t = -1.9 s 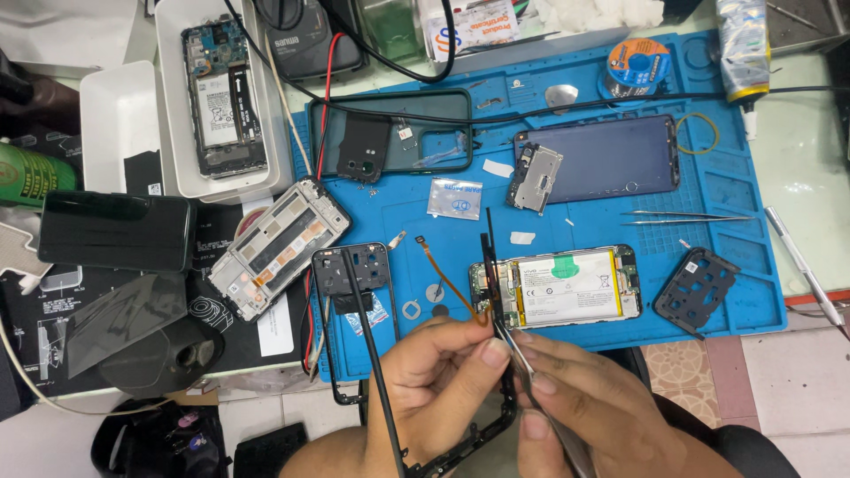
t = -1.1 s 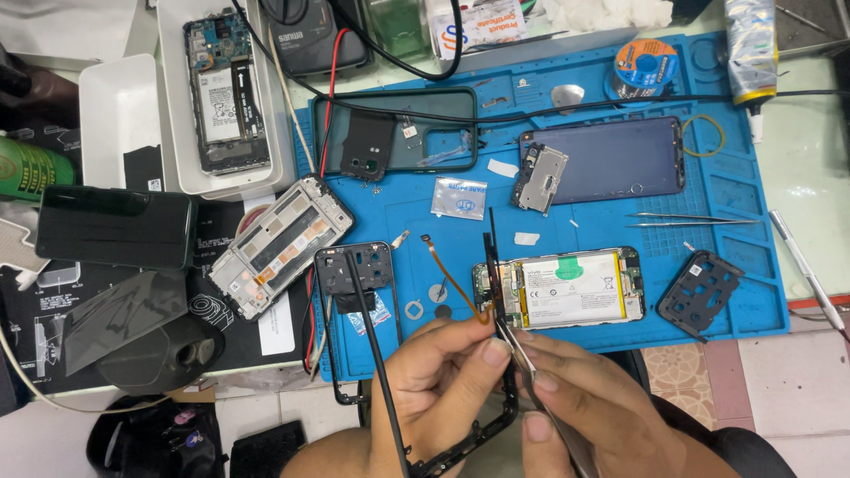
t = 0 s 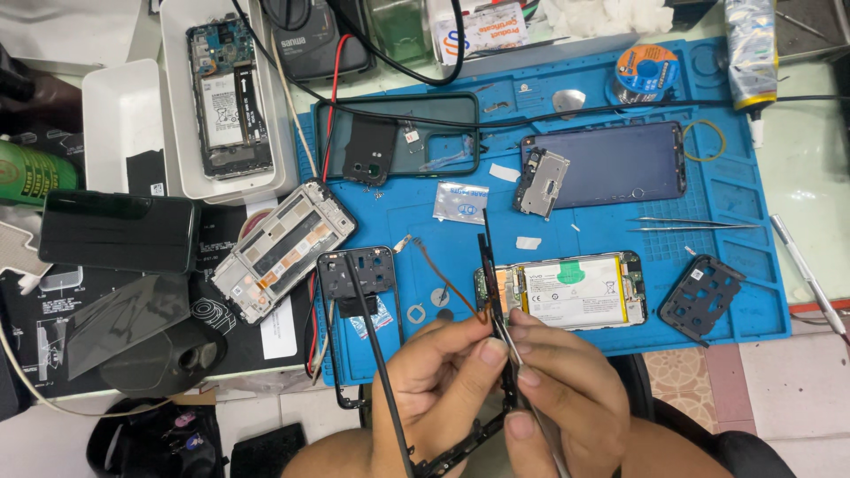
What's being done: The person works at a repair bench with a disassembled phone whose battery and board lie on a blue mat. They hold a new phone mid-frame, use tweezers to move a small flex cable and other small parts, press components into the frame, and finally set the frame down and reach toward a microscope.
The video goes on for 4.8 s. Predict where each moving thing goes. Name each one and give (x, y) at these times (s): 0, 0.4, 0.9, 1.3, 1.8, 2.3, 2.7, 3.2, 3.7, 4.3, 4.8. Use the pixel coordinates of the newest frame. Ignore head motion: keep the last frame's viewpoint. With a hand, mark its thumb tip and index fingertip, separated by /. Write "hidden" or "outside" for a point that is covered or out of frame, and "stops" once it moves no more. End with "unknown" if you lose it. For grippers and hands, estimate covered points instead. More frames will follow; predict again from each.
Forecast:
large flat metal tweezers: (535, 409) (533, 406) (526, 405) (520, 404) (531, 398) (542, 406) (545, 410) (539, 411) (517, 404) (531, 406) (517, 404)
right hand: (519, 405)/(531, 370) (516, 400)/(524, 366) (509, 400)/(521, 376) (483, 448)/(514, 362) (515, 419)/(530, 355) (541, 435)/(544, 375) (546, 441)/(546, 381) (534, 429)/(538, 375) (503, 410)/(511, 372) (522, 416)/(525, 365) (508, 404)/(511, 364)

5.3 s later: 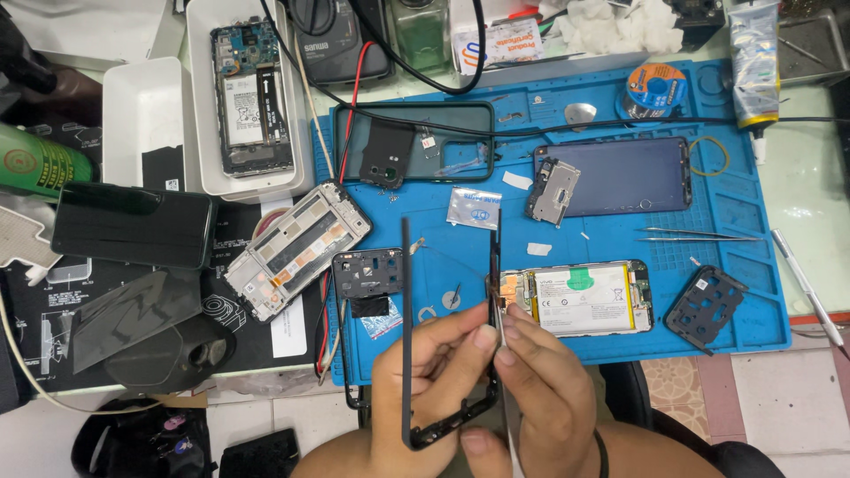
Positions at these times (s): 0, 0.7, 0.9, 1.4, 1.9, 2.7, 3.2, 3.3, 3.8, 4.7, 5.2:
broken black U-shaped phone frame: (493, 373) (505, 375) (507, 378) (520, 382) (520, 383) (526, 392) (520, 388) (520, 388) (517, 385) (508, 362) (518, 370)
orange flex cable: (489, 285) (474, 272) (460, 278) (462, 282) (455, 300) (460, 299) (462, 287) (460, 288) (453, 286) (441, 285) (454, 301)
large flat metal tweezers: (509, 398) (536, 400) (543, 406) (552, 411) (557, 414) (548, 408) (542, 402) (541, 402) (538, 400) (689, 391) (583, 371)
left hand: (481, 346)/(485, 315) (492, 353)/(489, 320) (492, 356)/(488, 320) (503, 356)/(498, 312) (504, 366)/(510, 334) (506, 369)/(513, 330) (499, 367)/(503, 331) (497, 366)/(500, 329) (496, 366)/(495, 325) (493, 345)/(489, 312) (499, 348)/(494, 311)
right hand: (474, 424)/(509, 350) (533, 420)/(541, 368) (545, 432)/(545, 375) (558, 428)/(557, 373) (555, 422)/(548, 371) (546, 406)/(538, 364) (534, 393)/(528, 354) (532, 395)/(523, 356) (528, 391)/(524, 353) (703, 356)/(624, 306) (498, 329)/(517, 288)

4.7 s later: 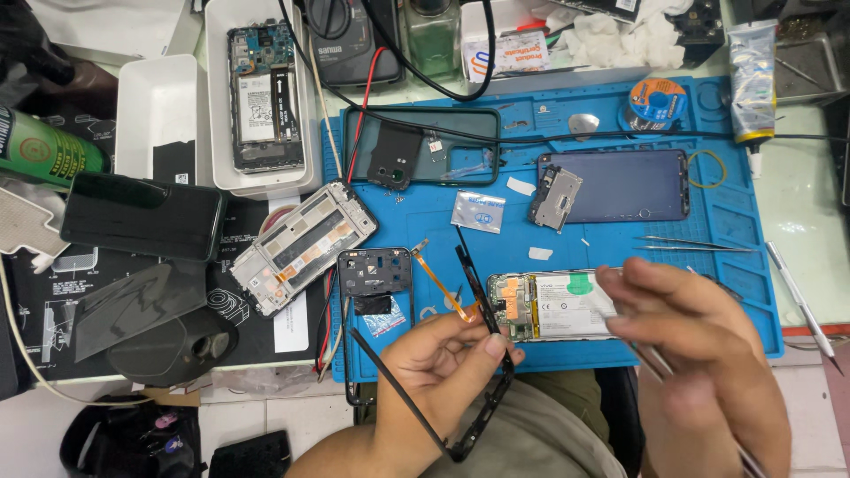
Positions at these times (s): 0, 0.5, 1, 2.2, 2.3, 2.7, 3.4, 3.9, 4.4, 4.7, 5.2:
broken black U-shaped phone frame: (506, 364) (516, 372) (523, 369) (526, 380) (522, 380) (529, 378) (527, 375) (517, 372) (517, 374) (521, 371) (504, 363)
orange flex cable: (442, 287) (455, 303) (509, 271) (528, 280) (525, 282) (515, 280) (504, 280) (522, 276) (530, 271) (532, 269) (537, 271)
large flat metal tweezers: (684, 392) (581, 374) (586, 356) (602, 354) (598, 356) (578, 359) (539, 353) (564, 333) (588, 322) (600, 317) (605, 318)
left hand: (491, 348)/(489, 315) (497, 351)/(493, 314) (507, 351)/(501, 313) (518, 356)/(527, 318) (519, 355)/(526, 318) (521, 354)/(522, 317) (511, 340)/(512, 299) (508, 342)/(511, 303) (511, 342)/(516, 303) (512, 342)/(517, 304) (509, 342)/(519, 310)
right hand: (698, 356)/(622, 309) (498, 330)/(517, 290) (515, 311)/(526, 296) (537, 323)/(540, 313) (539, 323)/(545, 313) (530, 317)/(548, 309) (516, 302)/(536, 300) (522, 306)/(538, 304) (531, 305)/(527, 304) (537, 306)/(533, 308) (544, 308)/(539, 312)

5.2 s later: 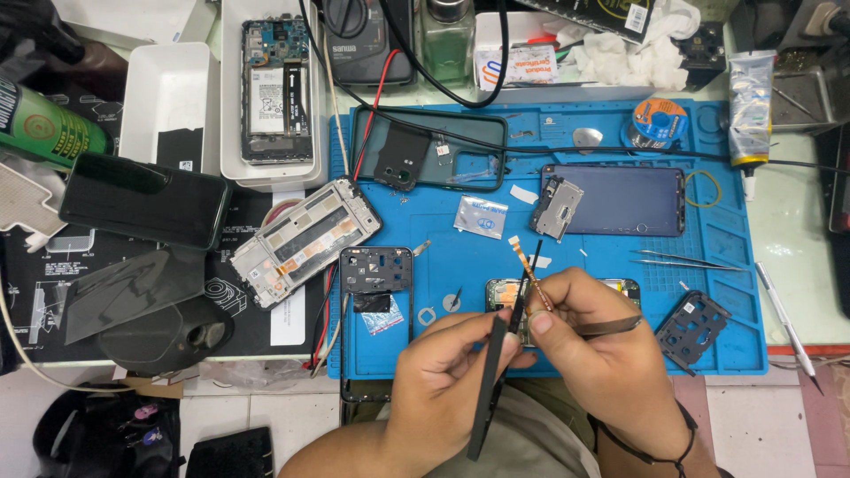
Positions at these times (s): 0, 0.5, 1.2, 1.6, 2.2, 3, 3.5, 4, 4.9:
broken black U-shaped phone frame: (497, 368) (501, 365) (502, 383) (503, 386) (524, 389) (513, 374) (507, 379) stops
orange flex cable: (534, 279) (543, 278) (548, 285) (546, 292) (558, 292) (533, 297) (543, 303) (561, 302) (546, 315)
large flat metal tweezers: (598, 328) (610, 334) (619, 342) (616, 343) (626, 323) (629, 340) (599, 348) (647, 338) (598, 343)
right hand: (538, 316)/(533, 319) (547, 320)/(545, 319) (550, 328)/(550, 327) (549, 333)/(547, 331) (561, 325)/(556, 294) (560, 328)/(557, 297) (534, 337)/(525, 297) (579, 317)/(587, 283) (532, 340)/(542, 311)

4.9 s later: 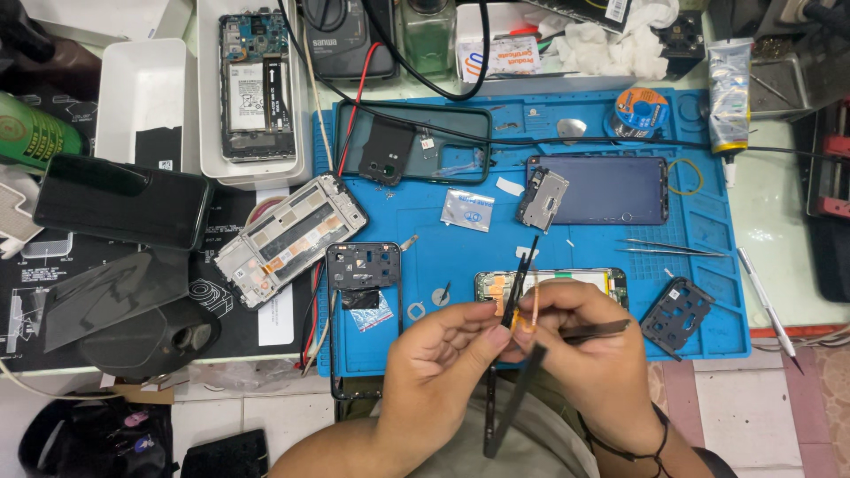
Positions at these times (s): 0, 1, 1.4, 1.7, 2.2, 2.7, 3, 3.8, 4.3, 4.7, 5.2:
broken black U-shaped phone frame: (495, 374) (500, 369) (499, 365) (501, 368) (496, 370) (491, 360) (494, 356) (553, 352) (416, 292) (311, 109) (320, 94)
orange flex cable: (535, 305) (529, 282) (484, 277) (500, 282) (498, 277) (490, 271) (486, 271) (465, 265) (123, 341) (166, 353) (198, 331)
large flat metal tweezers: (587, 331) (556, 351) (550, 361) (544, 361) (532, 358) (530, 348) (529, 344) (621, 348) (442, 242) (322, 42) (373, 47)
left hand: (494, 340)/(498, 310) (500, 342)/(505, 303) (501, 333)/(511, 310) (497, 325)/(508, 313) (493, 322)/(508, 313) (488, 320)/(502, 308) (491, 317)/(504, 312) (451, 300)/(471, 294) (149, 378)/(165, 353) (185, 394)/(200, 371) (211, 374)/(229, 353)
right hand: (522, 331)/(531, 302) (511, 316)/(529, 301) (511, 327)/(522, 311) (508, 322)/(525, 310) (503, 316)/(527, 311) (506, 310)/(529, 304) (507, 307)/(534, 302) (572, 306)/(596, 286) (459, 235)/(450, 208) (333, 61)/(340, 48) (344, 39)/(334, 36)

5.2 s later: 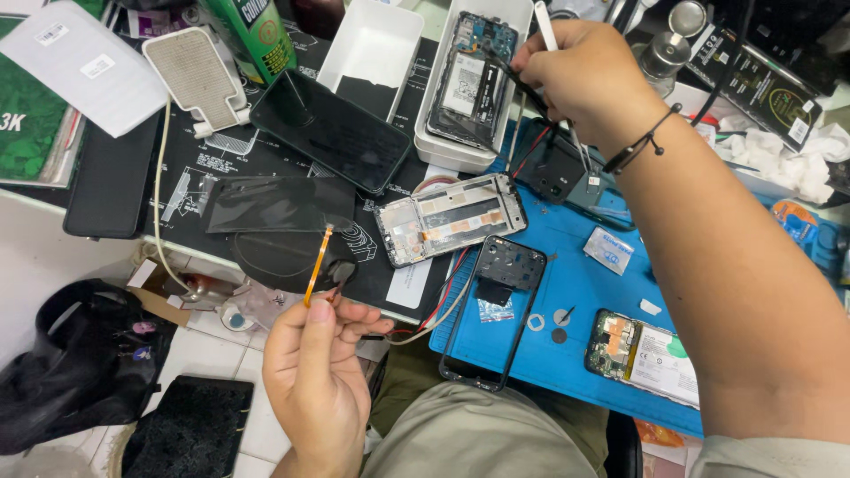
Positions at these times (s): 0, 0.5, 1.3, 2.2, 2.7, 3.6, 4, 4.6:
broken black U-shaped phone frame: (498, 106) (483, 174) (471, 202) stops
orange flex cable: (317, 267) (324, 269) (457, 284) (683, 411) (598, 402) (483, 390) (478, 358) (499, 392)
large flat metal tweezers: (563, 86) (500, 38) (472, 80) (472, 80) hidden hidden hidden hidden
black phone mid-frame with camera plate: (494, 311) (494, 311) (494, 311) (494, 311) (494, 311) (494, 311) (494, 311) (528, 352)
left hand: (314, 311)/(334, 298) (323, 312)/(343, 298) (463, 334)/(470, 311) (524, 391)/(536, 333) (542, 468)/(525, 447) (414, 339)/(396, 308) (435, 353)/(424, 326) outside/(493, 337)
right hand: (529, 70)/(522, 64) (504, 57)/(483, 31) (533, 316)/(518, 291) (724, 423)/(715, 407) (704, 439)/(691, 423) (525, 395)/(517, 384) (506, 372)/(500, 359) (538, 399)/(533, 381)

